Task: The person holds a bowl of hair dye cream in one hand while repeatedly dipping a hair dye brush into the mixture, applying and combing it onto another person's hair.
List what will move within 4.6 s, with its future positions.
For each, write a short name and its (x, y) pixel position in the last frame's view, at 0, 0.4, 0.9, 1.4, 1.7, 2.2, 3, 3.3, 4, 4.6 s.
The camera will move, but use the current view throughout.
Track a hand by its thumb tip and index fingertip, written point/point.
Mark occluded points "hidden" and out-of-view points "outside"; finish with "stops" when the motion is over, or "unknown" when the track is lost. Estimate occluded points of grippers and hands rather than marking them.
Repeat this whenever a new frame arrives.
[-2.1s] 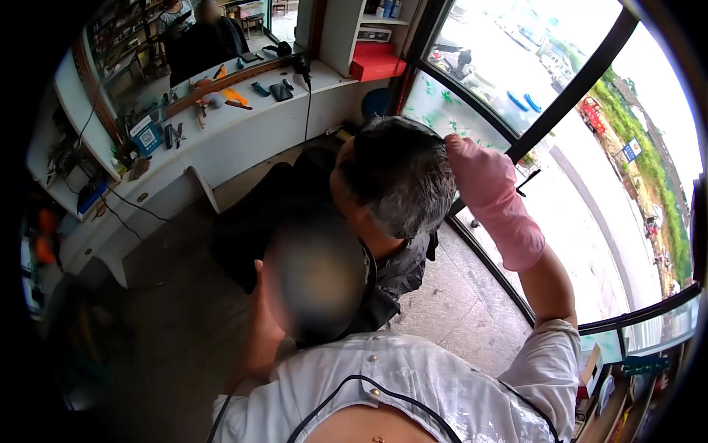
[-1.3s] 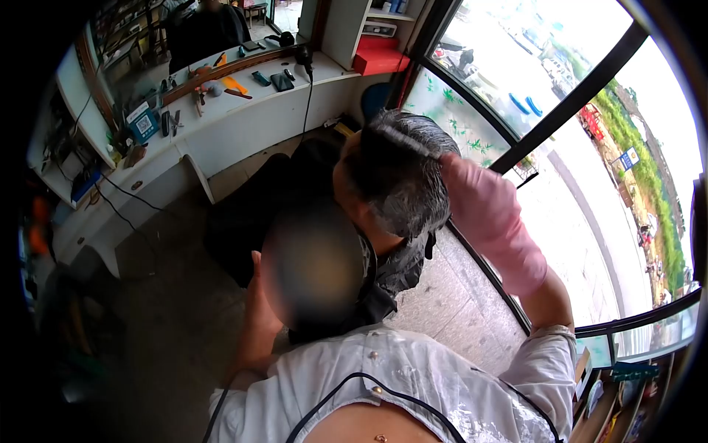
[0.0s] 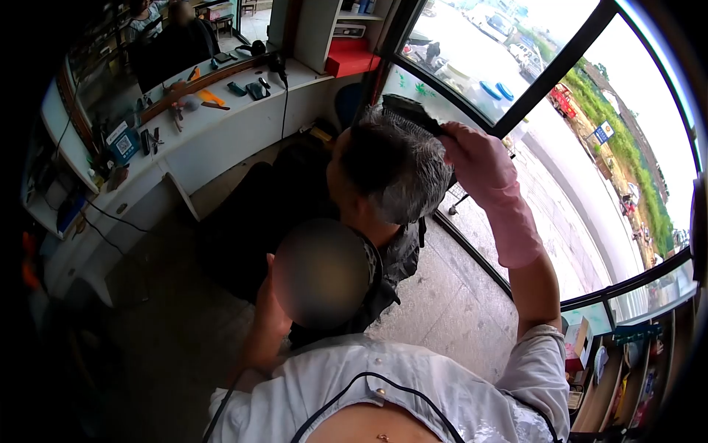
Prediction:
black bowl of hair dye: (325, 274) (321, 307) (328, 291) (281, 221) (283, 208) (293, 196) (291, 176) stops
black hair dye brush with comb: (418, 116) (394, 170) (451, 208) (359, 120) (406, 123) (434, 125) (378, 178) (352, 113) (476, 127) (438, 109)
left hand: (267, 256)/(308, 245) (258, 292)/(303, 271) (262, 269)/(303, 264) (233, 184)/(274, 191) (235, 169)/(277, 182) (254, 152)/(292, 169) (241, 144)/(279, 155) unknown
right hand: (446, 142)/(444, 130) (436, 185)/(431, 178) (478, 234)/(472, 220) (391, 136)/(390, 129) (426, 143)/(431, 134) (451, 151)/(447, 141) (416, 199)/(409, 186) (381, 130)/(383, 119) (490, 139)/(495, 162) (452, 121)/(467, 136)

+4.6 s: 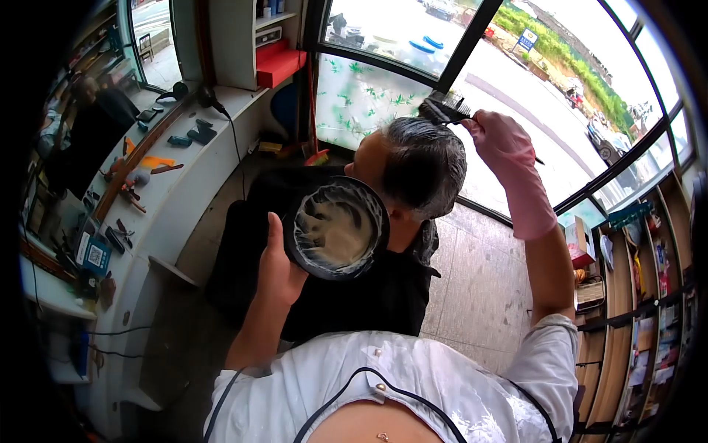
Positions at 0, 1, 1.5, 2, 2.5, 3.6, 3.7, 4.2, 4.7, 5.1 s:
black bowl of hair dye: (336, 227) (379, 229) (374, 237) (360, 240) (358, 239) (338, 230) (340, 230) (350, 234) (367, 240) (369, 242)
black hair dye brush with comb: (447, 114) (383, 234) (437, 142) (422, 130) (421, 130) (420, 129) (430, 117) (437, 115) (452, 139) (478, 135)
left hand: (266, 213)/(308, 210) (312, 203)/(351, 189) (304, 209)/(342, 203) (289, 217)/(327, 206) (289, 214)/(327, 205) (274, 206)/(310, 199) (276, 206)/(313, 198) (283, 208)/(320, 201) (301, 211)/(339, 206) (301, 212)/(342, 213)
right hand: (466, 125)/(478, 133) (423, 229)/(417, 221) (471, 163)/(475, 151) (440, 140)/(454, 146) (443, 137)/(455, 145) (441, 130)/(454, 138) (450, 126)/(463, 133) (459, 125)/(467, 133) (472, 152)/(472, 151) (495, 156)/(495, 153)

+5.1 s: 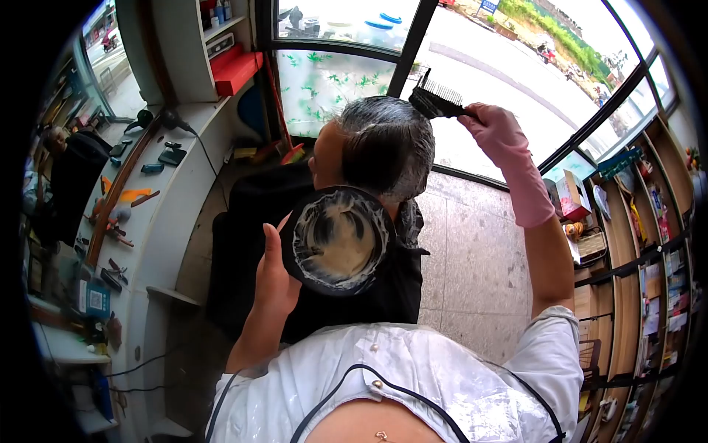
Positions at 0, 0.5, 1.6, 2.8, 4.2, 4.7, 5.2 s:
black bowl of hair dye: (337, 240) (344, 245) (368, 239) (350, 248) (330, 254) stops
black hair dye brush with comb: (441, 103) (412, 128) (383, 222) (402, 126) (405, 118) (409, 111) (407, 96)
left hand: (261, 223)/(306, 214) (264, 228)/(311, 218) (303, 236)/(326, 211) (277, 238)/(310, 218) (255, 249)/(289, 230) unknown
right hand: (463, 123)/(463, 119) (447, 140)/(448, 128) (425, 219)/(417, 208) (442, 144)/(434, 128) (437, 134)/(435, 136) (435, 117)/(439, 129) (427, 100)/(441, 113)

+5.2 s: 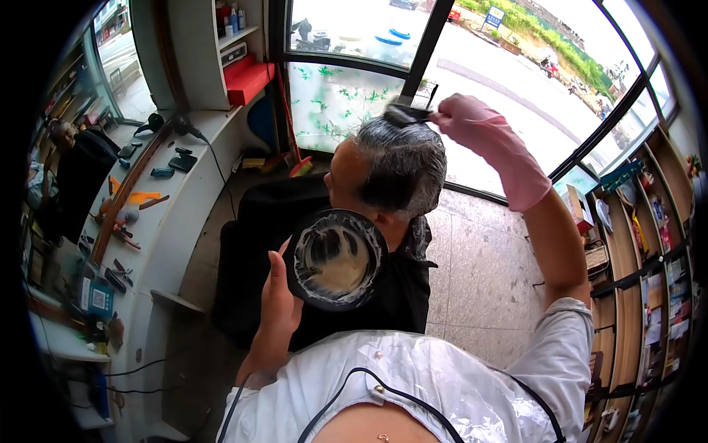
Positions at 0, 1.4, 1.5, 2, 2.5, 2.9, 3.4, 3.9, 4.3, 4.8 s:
black bowl of hair dye: (336, 259) hidden hidden (374, 281) (389, 283) (382, 275) (374, 279) (359, 281) stops
black hair dye brush with comb: (412, 114) (449, 132) (432, 138) (453, 140) (440, 150) (472, 141) (420, 163) (408, 116) (400, 128) (412, 211)
right hand: (431, 118)/(444, 131) (463, 144)/(469, 159) (452, 152)/(455, 166) (468, 157)/(469, 164) (453, 178)/(449, 172) (490, 164)/(475, 168) (463, 171)/(454, 158) (439, 128)/(435, 118) (429, 150)/(427, 142) (444, 210)/(442, 204)

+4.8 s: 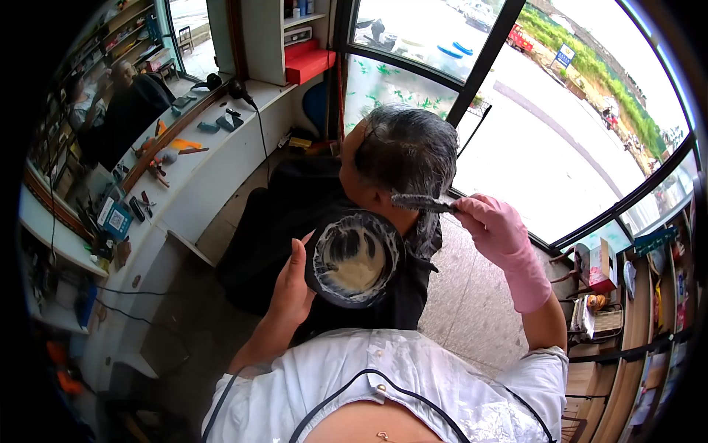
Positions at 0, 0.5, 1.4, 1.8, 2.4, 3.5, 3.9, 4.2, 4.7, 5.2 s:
black bowl of hair dye: (353, 258) (346, 255) (350, 257) (348, 256) (344, 257) (337, 244) (334, 240) (341, 230) (350, 214) (359, 218)
black hair dye brush with comb: (427, 204) (387, 142) (416, 152) (426, 130) (475, 105) (448, 153) (429, 144) (414, 151) (379, 228) (383, 203)
left hand: (290, 240)/(318, 230) (281, 241)/(312, 232) (285, 241)/(314, 231) (287, 239)/(317, 229) (277, 243)/(309, 232) (277, 207)/(310, 207) (275, 201)/(313, 203) (283, 194)/(321, 198) (293, 186)/(333, 178) (298, 194)/(329, 187)
right hand: (459, 211)/(459, 204) (432, 142)/(431, 139) (447, 168)/(446, 159) (454, 146)/(448, 139) (498, 124)/(494, 119) (484, 168)/(481, 185) (445, 155)/(457, 156) (434, 156)/(444, 160) (412, 250)/(414, 244) (426, 225)/(425, 216)

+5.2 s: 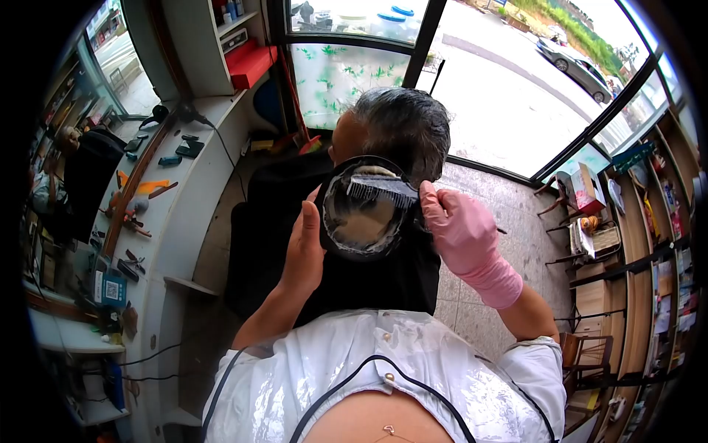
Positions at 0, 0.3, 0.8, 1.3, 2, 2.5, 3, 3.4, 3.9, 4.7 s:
black bowl of hair dye: (367, 208) (359, 229) (352, 229) (351, 232) (350, 235) (355, 234) (351, 234) (347, 235) (349, 237) (354, 239)
black hair dye brush with comb: (387, 187) (405, 122) (395, 118) (412, 97) (432, 100) (434, 117) (439, 117) (436, 111) (452, 88) (460, 112)
left hand: (303, 203)/(325, 185) (299, 212)/(324, 204) (286, 216)/(318, 206) unknown
right hand: (434, 198)/(432, 189) (442, 144)/(444, 133) (422, 136)/(429, 141) (443, 113)/(450, 118) (461, 121)/(464, 128) (452, 140)/(455, 142) (462, 134)/(462, 143) (452, 123)/(457, 137) (467, 89)/(476, 105) (475, 131)/(476, 145)

